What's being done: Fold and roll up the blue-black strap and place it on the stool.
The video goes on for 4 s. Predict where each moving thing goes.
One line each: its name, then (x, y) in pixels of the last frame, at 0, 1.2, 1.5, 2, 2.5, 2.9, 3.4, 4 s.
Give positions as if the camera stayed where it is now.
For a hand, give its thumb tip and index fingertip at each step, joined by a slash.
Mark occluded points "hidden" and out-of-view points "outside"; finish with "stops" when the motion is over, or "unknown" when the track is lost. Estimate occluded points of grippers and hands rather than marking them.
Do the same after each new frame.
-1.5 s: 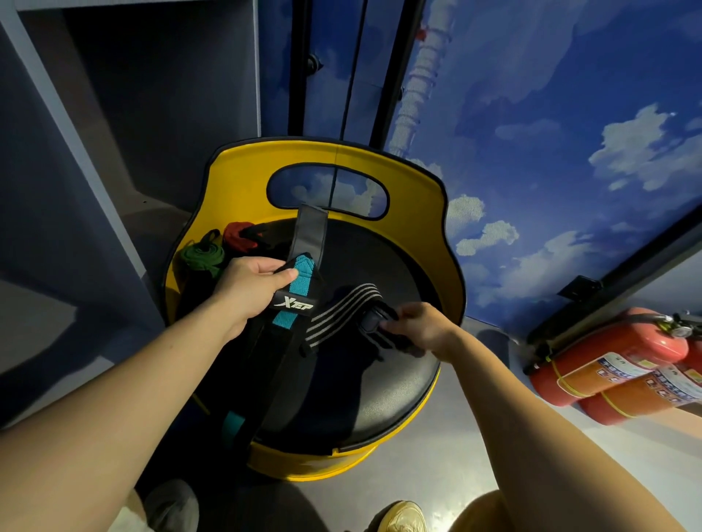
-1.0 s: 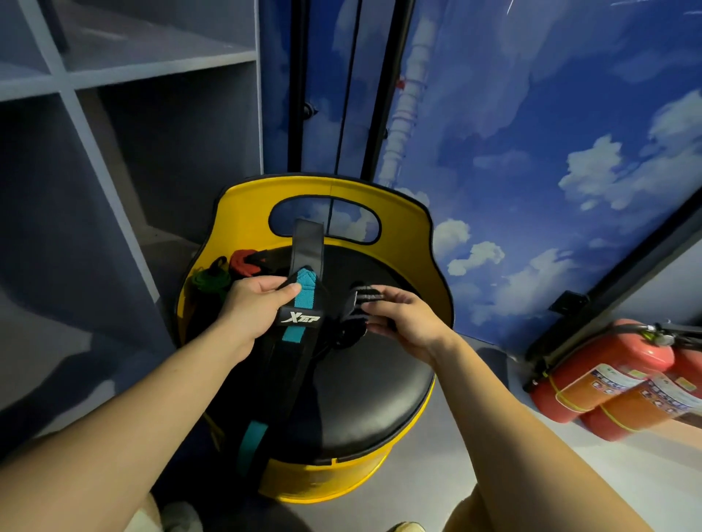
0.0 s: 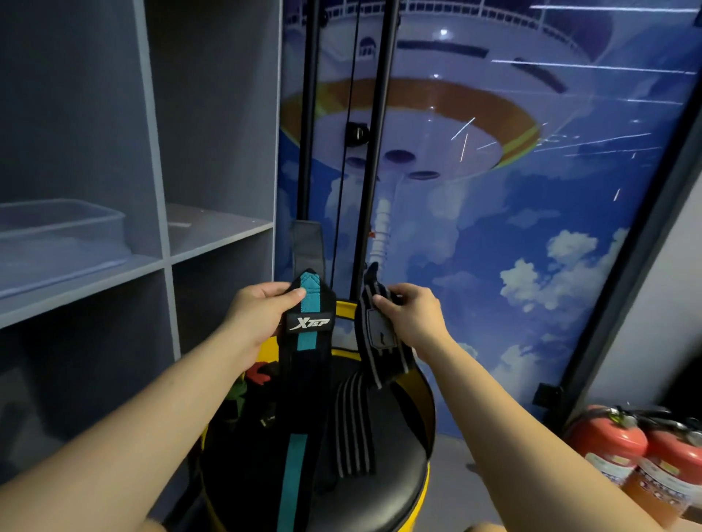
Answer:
black strap with teal stripe: (304, 378) (322, 361) (328, 362) (324, 362) (322, 365) (330, 363) (323, 342) (308, 383)
black strap with grey stripes: (375, 362) (366, 310) (289, 390) (285, 411) (284, 418) (286, 396) (303, 369) (331, 362)
left hand: (305, 294)/(304, 287) (319, 277)/(327, 270) (323, 274)/(329, 268) (323, 270)/(324, 261) (316, 265)/(314, 258) (320, 283)/(321, 281) (318, 284)/(335, 263) (313, 265)/(320, 268)
right hand: (375, 294)/(378, 297) (360, 269)/(348, 267) (356, 270)/(340, 265) (344, 282)/(331, 271) (341, 279)/(326, 278) (350, 271)/(342, 269) (330, 268)/(322, 272) (343, 265)/(327, 264)

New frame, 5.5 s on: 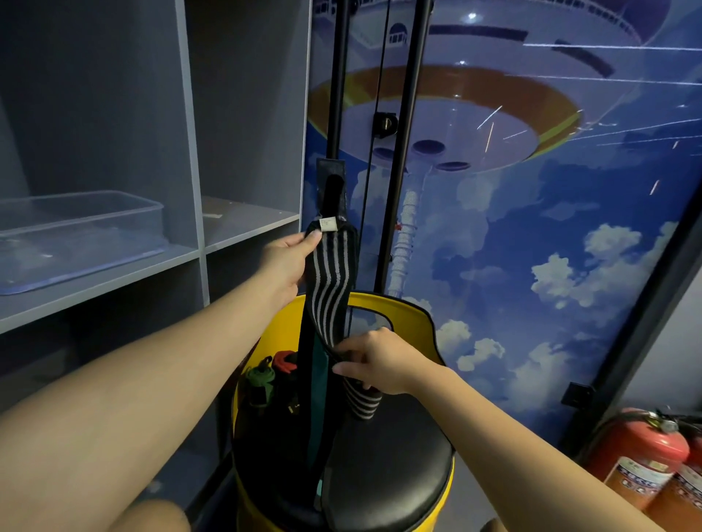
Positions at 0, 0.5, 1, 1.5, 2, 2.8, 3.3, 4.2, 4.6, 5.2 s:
black strap with teal stripe: (316, 367) (305, 367) (316, 368) hidden hidden hidden hidden hidden outside outside
black strap with grey stripes: (335, 324) (323, 345) (339, 357) (332, 361) (360, 373) (363, 437) (364, 427) (361, 431) stops
left hand: (320, 238)/(322, 234) (321, 240)/(325, 238) (332, 250)/(338, 249) (325, 250)/(332, 244) (348, 258)/(355, 268) (350, 340)/(352, 348) (353, 347)/(349, 348) (352, 365)/(351, 359) (336, 413)/(341, 410) (333, 496)/(333, 495)
right hand: (334, 363)/(332, 349) (349, 339)/(340, 324) (369, 252)/(366, 255) (373, 258)/(363, 269) (392, 265)/(385, 273) (380, 343)/(376, 350) (380, 349)/(376, 352) (376, 370)/(378, 364) (381, 427)/(382, 413) (383, 510)/(375, 502)

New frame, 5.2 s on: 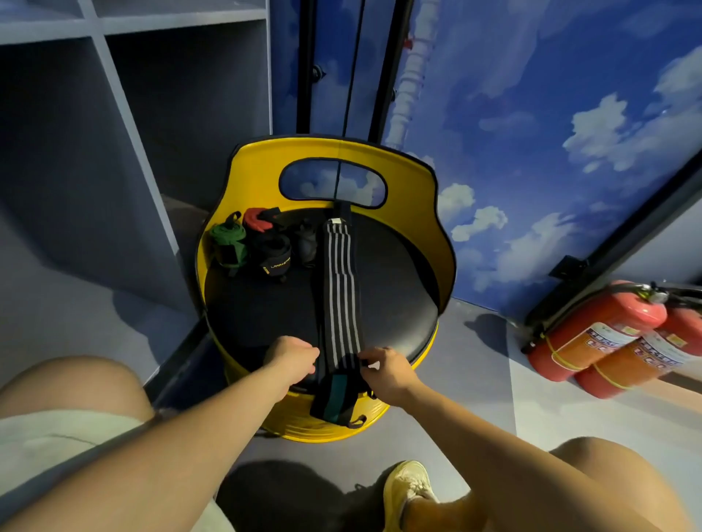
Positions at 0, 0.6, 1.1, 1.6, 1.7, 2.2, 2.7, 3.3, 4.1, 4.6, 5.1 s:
black strap with teal stripe: (337, 395) (338, 394) (342, 401) (345, 383) (348, 376) (345, 356) (346, 354) (347, 353) (346, 345) (345, 346) (342, 339)
black strap with grey stripes: (342, 298) (341, 296) (342, 296) (341, 293) (342, 293) (342, 284) (342, 282) (343, 280) (342, 275) stops
left hand: (313, 352)/(314, 350) (328, 366)/(318, 365) (333, 373)/(321, 367) (310, 372)/(327, 366) (313, 369)/(326, 364) (328, 363)/(326, 363) (331, 364)/(321, 366) (341, 373)/(340, 356) (337, 342)/(332, 346) (329, 360)/(331, 345) (327, 331)/(325, 327)
right hand: (365, 365)/(357, 357) (361, 374)/(350, 358) (363, 385)/(346, 360) (362, 375)/(354, 369) (363, 370)/(358, 367) (360, 350)/(365, 366) (349, 380)/(355, 366) (356, 369)/(350, 359) (356, 357)/(357, 348) (357, 357)/(357, 340) (360, 333)/(357, 330)

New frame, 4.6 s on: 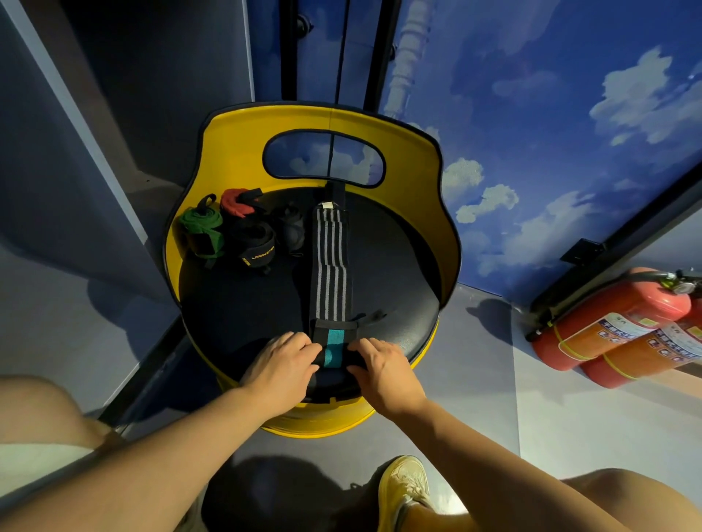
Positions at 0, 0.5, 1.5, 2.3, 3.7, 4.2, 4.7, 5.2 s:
black strap with teal stripe: (335, 347) (332, 338) (328, 331) (328, 337) (328, 325) (331, 321) (326, 328) (323, 321)
left hand: (315, 364)/(319, 347) (315, 332)/(312, 326) (312, 316)/(306, 321) (309, 348)/(311, 322) (316, 338)/(311, 309) (319, 320)/(306, 303) (312, 343)/(307, 316) (309, 316)/(299, 330)
right hand: (348, 362)/(347, 342) (352, 334)/(349, 329) (348, 316)/(349, 316) (345, 347)/(345, 326) (345, 317)/(346, 310) (349, 304)/(355, 314) (342, 337)/(347, 317) (339, 313)/(351, 326)

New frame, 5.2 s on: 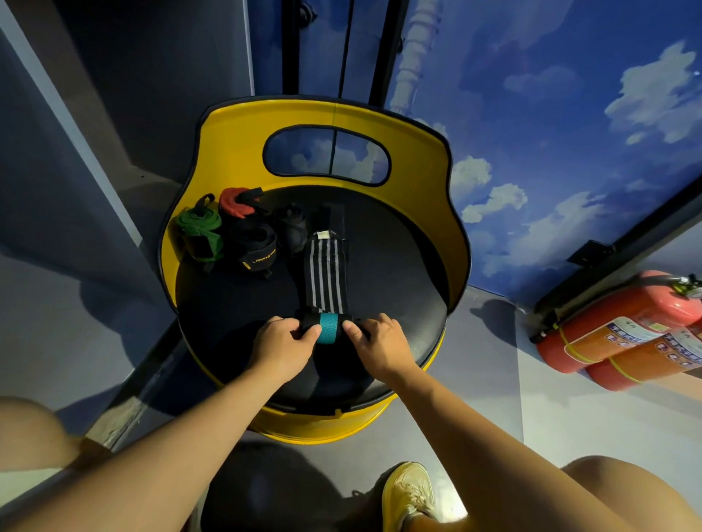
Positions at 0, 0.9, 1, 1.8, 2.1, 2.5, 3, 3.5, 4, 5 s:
left hand: (313, 323)/(302, 337) (314, 339)/(312, 314) (314, 338)/(313, 316) (316, 333)/(314, 312) (316, 333)/(314, 312) (315, 335)/(314, 312) (320, 338)/(320, 321) (323, 334)/(320, 318) (327, 339)/(321, 318) (323, 317)/(309, 308)
right hand: (345, 320)/(356, 333) (343, 332)/(348, 325) (348, 315)/(348, 315) (348, 295)/(347, 289) (349, 294)/(347, 287) (340, 290)/(343, 290) (352, 278)/(351, 275) (371, 293)/(365, 286) (356, 327)/(351, 316) (350, 327)/(354, 310)

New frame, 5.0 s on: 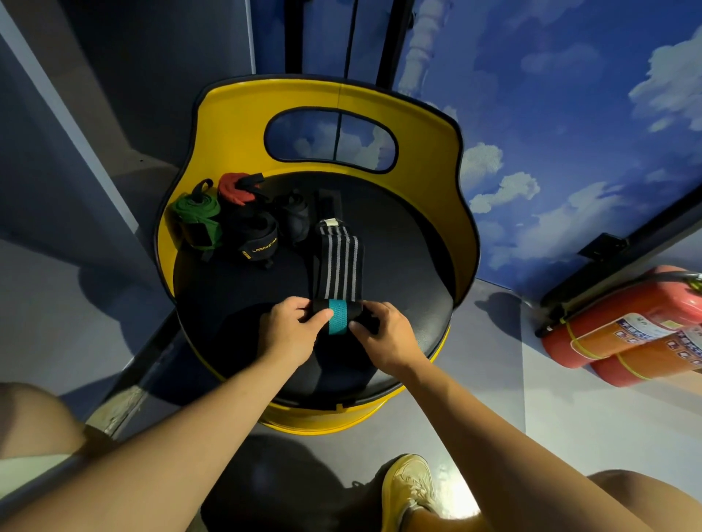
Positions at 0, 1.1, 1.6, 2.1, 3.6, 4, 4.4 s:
black strap with teal stripe: (338, 316) (339, 314) (339, 314) (340, 303) (331, 332) stops
black strap with grey stripes: (339, 265) (342, 266) (342, 265) (341, 258) (357, 282) (367, 266) (358, 259)
left hand: (325, 309)/(311, 300) (322, 320)/(319, 305) (322, 324)/(315, 304) (323, 300)/(315, 294) (323, 331)/(318, 309) stops
right hand: (353, 321)/(358, 302) (354, 312)/(358, 303) (356, 313)/(359, 301) (355, 292)/(359, 311) (371, 259)/(371, 267) (384, 246)/(385, 247) (372, 236)/(370, 232)

